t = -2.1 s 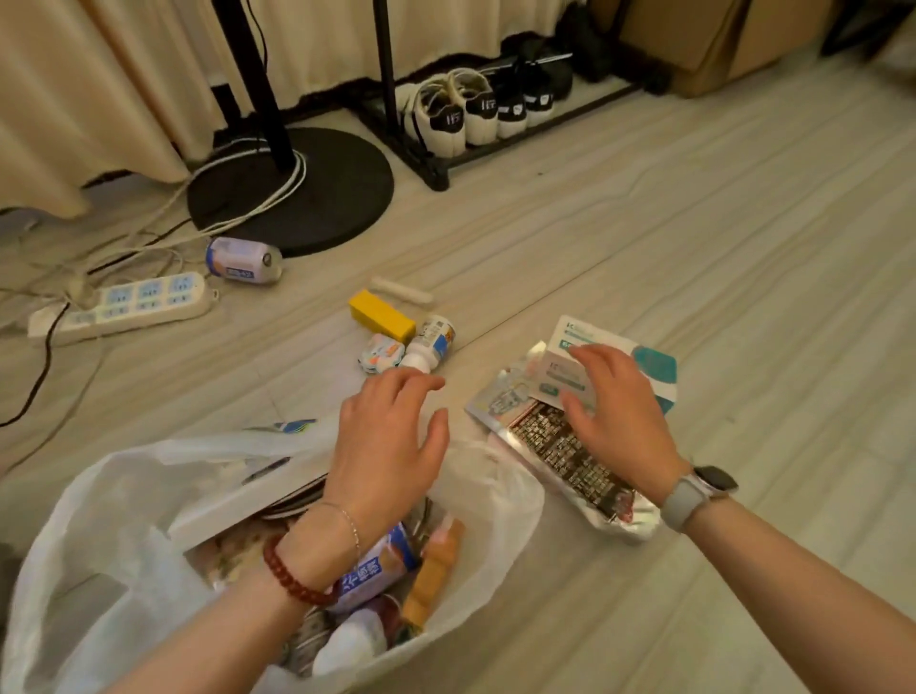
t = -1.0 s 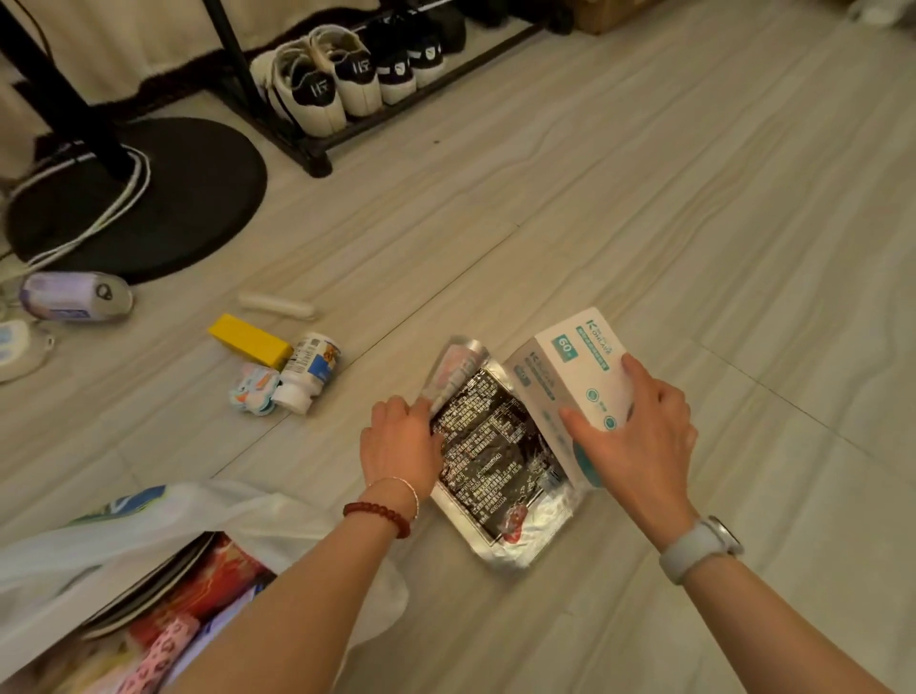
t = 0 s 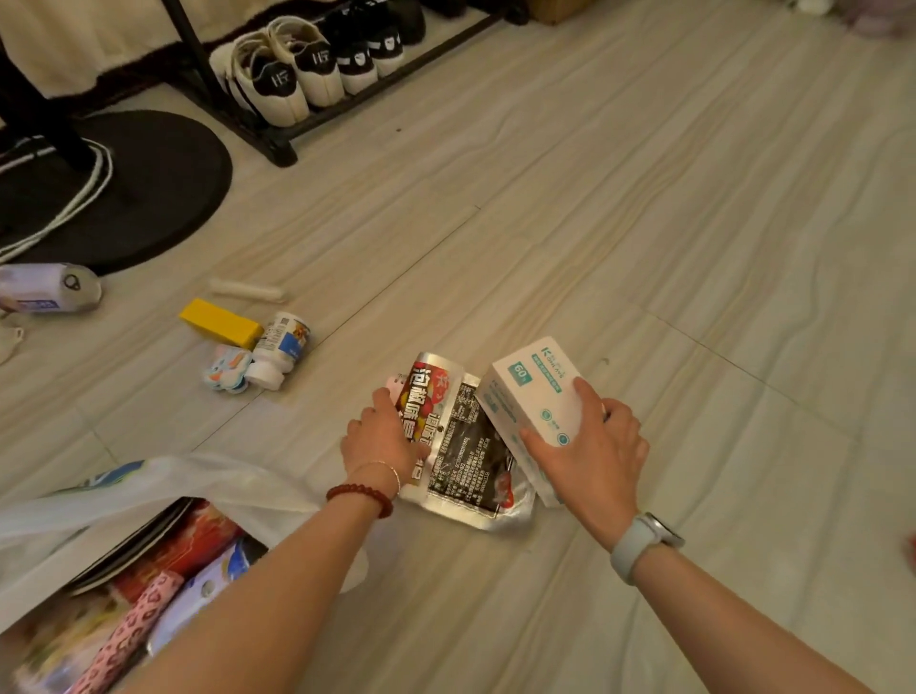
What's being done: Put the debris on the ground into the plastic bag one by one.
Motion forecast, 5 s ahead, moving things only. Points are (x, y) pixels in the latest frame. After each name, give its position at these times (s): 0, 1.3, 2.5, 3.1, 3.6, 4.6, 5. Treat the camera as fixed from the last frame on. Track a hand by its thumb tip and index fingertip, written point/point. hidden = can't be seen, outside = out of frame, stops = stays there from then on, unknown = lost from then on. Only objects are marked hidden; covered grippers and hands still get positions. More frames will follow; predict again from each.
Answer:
white plastic bag: (157, 572) (157, 572) (212, 587) (201, 576) (178, 575) (194, 620) (237, 580)
white and teal box: (538, 412) outside outside stops
foil snack packet: (458, 444) outside (58, 611) (184, 530) (148, 533) (214, 554) (214, 554)
left hand: (429, 445)/(394, 406) outside (49, 598)/outside (178, 583)/(171, 522) (121, 594)/(168, 506) (128, 481)/(151, 429) (270, 368)/(253, 333)
right hand: (523, 424)/(577, 373) outside/(35, 608) (146, 383)/(172, 392) (236, 393)/(251, 400) (164, 352)/(171, 366) (284, 608)/(278, 596) (400, 389)/(415, 339)

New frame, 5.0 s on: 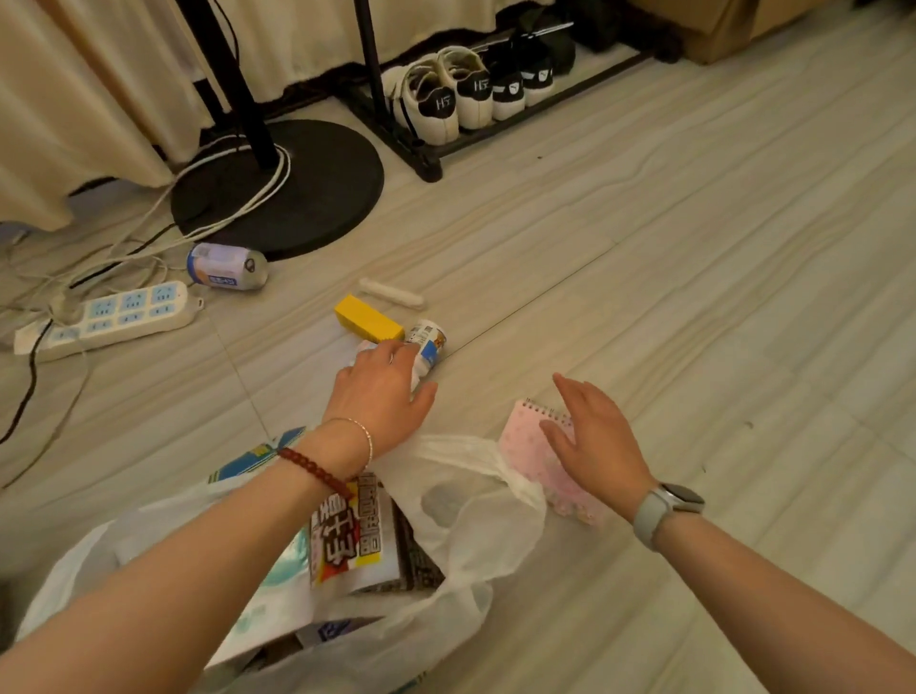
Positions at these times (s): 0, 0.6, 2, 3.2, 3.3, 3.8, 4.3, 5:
white plastic bag: (343, 572) (343, 572) (343, 572) (343, 572) (343, 572) (343, 572) (336, 549) (337, 557)
pink spiral notebook: (544, 458) (547, 455) (316, 488) (348, 519) (357, 503) (378, 506) stops
white pill bottle with blue cartoon label: (424, 348) (430, 348) (258, 611) (243, 545) (245, 543) (270, 591) (346, 684) (321, 661)
left hand: (433, 376)/(417, 339) (420, 368)/(411, 335) (230, 681)/(247, 567) (211, 614)/(213, 515) (211, 611)/(213, 517) (226, 664)/(236, 560) outside/(311, 670) (272, 642)/(292, 607)
right hand: (542, 417)/(559, 369) (556, 433)/(574, 404) (360, 491)/(361, 469) (319, 570)/(339, 524) (330, 558)/(353, 508) (384, 668)/(375, 626) outside (373, 604)/(367, 581)

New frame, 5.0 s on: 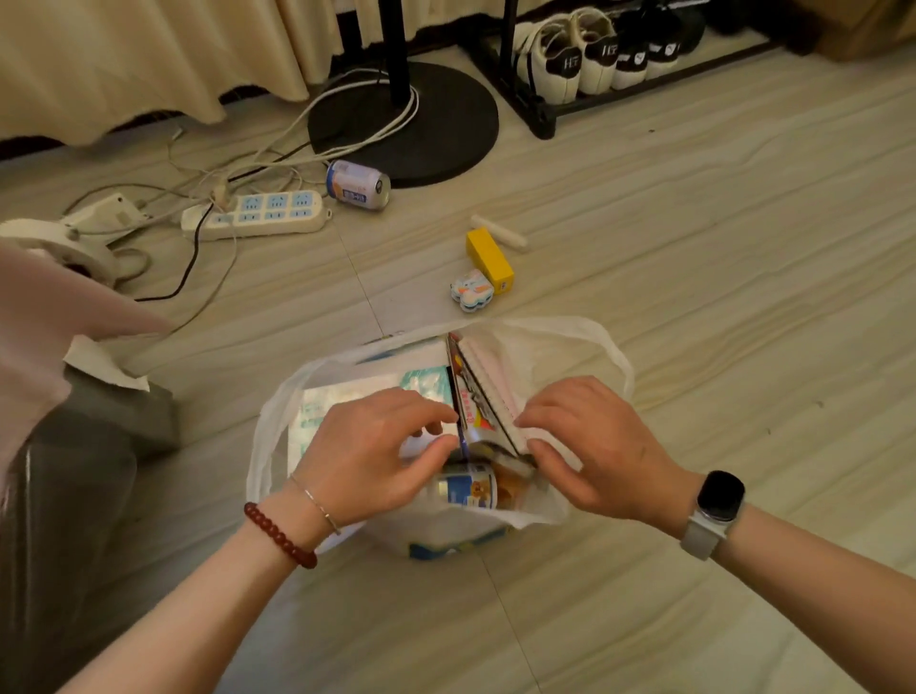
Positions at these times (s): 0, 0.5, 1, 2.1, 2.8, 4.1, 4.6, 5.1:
white plastic bag: (437, 436) (473, 430) (473, 430) (473, 430) (438, 444) (441, 450) (429, 451) (432, 451)
long yellow box: (490, 259) (490, 259) (488, 260) (490, 498) (423, 573) (331, 516) (336, 523) (341, 532)
small rainbow pony case: (471, 291) (476, 284) (476, 290) (384, 347) (353, 360) (327, 359) (437, 460) (502, 529)
left hand: (454, 434)/(456, 424) (478, 288)/(453, 258) (478, 305)/(457, 279) (398, 375)/(370, 307) (377, 381)/(349, 319) (369, 372)/(333, 313) (464, 467)/(452, 383) (495, 549)/(478, 514)
right hand: (525, 429)/(517, 415) (524, 263)/(541, 252) (490, 281)/(501, 274) (529, 511)/(516, 465) (454, 563)/(449, 516) (412, 498)/(390, 476) (526, 524)/(531, 529) (546, 519)/(554, 522)

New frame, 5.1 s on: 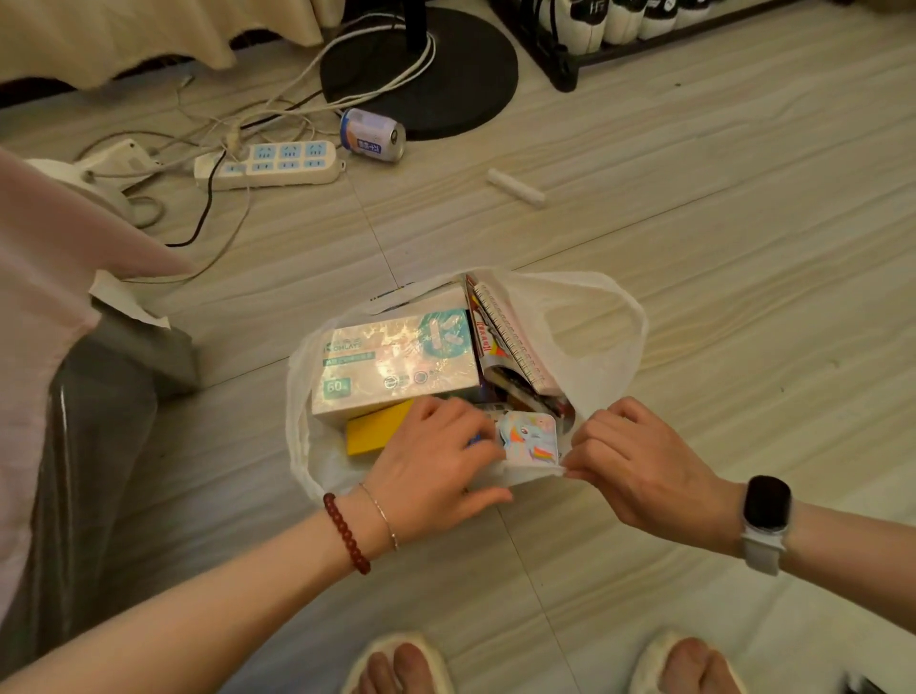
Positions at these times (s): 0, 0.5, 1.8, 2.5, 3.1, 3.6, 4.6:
white plastic bag: (451, 386) (467, 372) (465, 377) (457, 384) (446, 382) (462, 372) (445, 420)
long yellow box: (375, 429) (375, 429) (452, 485) (460, 403) hidden hidden hidden
small rainbow pony case: (527, 439) (541, 417) (541, 417) (541, 417) (541, 417) hidden hidden
left hand: (510, 479)/(493, 449) (466, 456)/(444, 461) (424, 537)/(410, 477) (351, 331)/(354, 332) (344, 306)/(349, 301) (329, 261)/(343, 273) (420, 198)/(409, 145)
right hand: (562, 450)/(569, 454) (580, 378)/(582, 382) (535, 421)/(536, 431) (516, 449)/(520, 457) (516, 315)/(538, 302) (607, 291)/(612, 314) (506, 209)/(538, 171)

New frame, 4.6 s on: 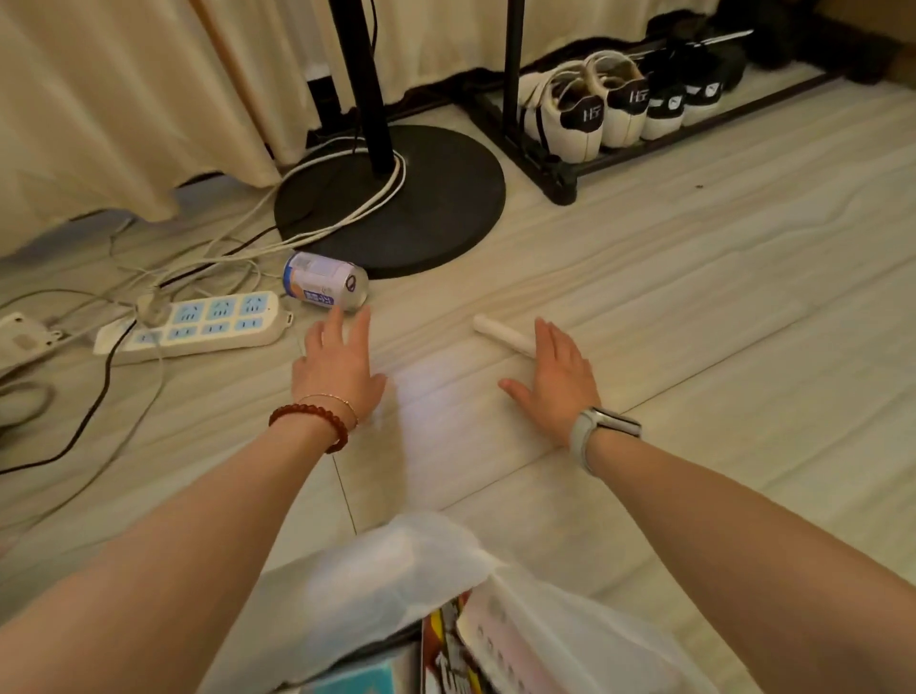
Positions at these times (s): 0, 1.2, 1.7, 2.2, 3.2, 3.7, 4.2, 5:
white plastic bag: (444, 622) (444, 622) (444, 622) (444, 622) (429, 683) outside outside outside
white stick-shaped tube: (507, 335) (518, 366) outside outside hidden hidden hidden hidden
lavender and blue can: (325, 280) (336, 383) (347, 675) outside outside outside outside outside
left hand: (380, 370)/(362, 302) (393, 433)/(335, 328) outside/(381, 565) unknown
right hand: (501, 374)/(541, 318) (534, 379)/(538, 370) outside outside/(659, 645) outside outside outside/(759, 590) unknown

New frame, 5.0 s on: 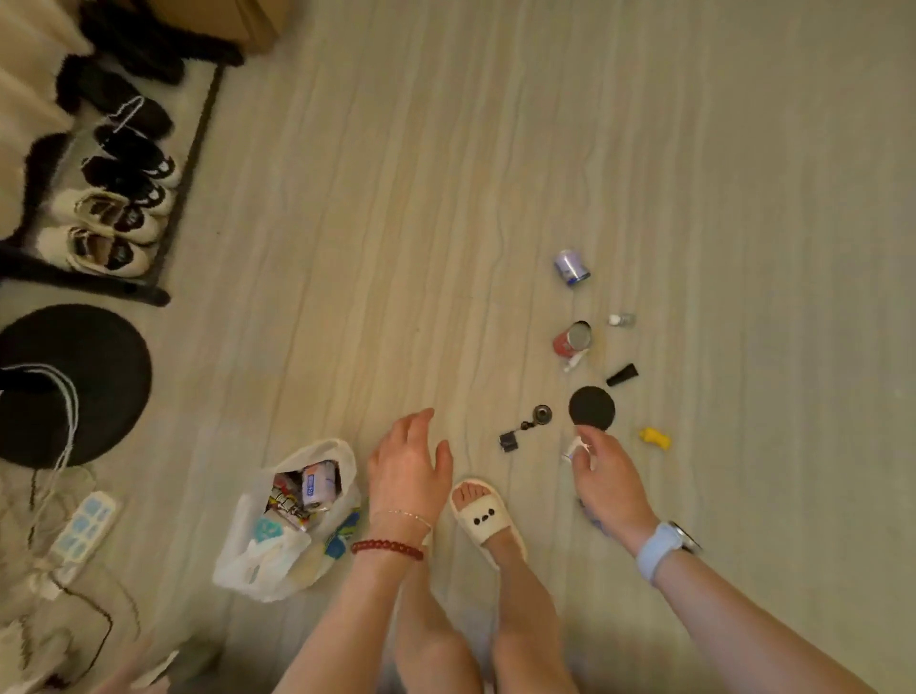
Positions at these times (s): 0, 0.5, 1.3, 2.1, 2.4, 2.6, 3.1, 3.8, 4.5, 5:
lavender and blue can: hidden (628, 508) (585, 486) (433, 405) (337, 443) (298, 463) (286, 469) (285, 486) (293, 473) (293, 473)
small black clip gadget with round head: (525, 426) (525, 426) (532, 422) (381, 433) (291, 493) (282, 506) (283, 502) hidden hidden hidden
left hand: (440, 439)/(427, 405) (529, 464)/(525, 436) (517, 446)/(530, 429) (388, 419)/(385, 427) (280, 479)/(290, 482) (267, 493)/(274, 493) (267, 508)/(260, 503) (254, 491)/(249, 488) (253, 477)/(248, 468) (432, 371)/(429, 355)
right hand: (579, 448)/(575, 427) (614, 535)/(618, 518) (574, 489)/(596, 475) (420, 424)/(422, 392) (322, 467)/(316, 429) (281, 489)/(278, 449) (270, 491)/(272, 453) (297, 497)/(267, 475) (308, 430)/(303, 424) (483, 365)/(478, 353)

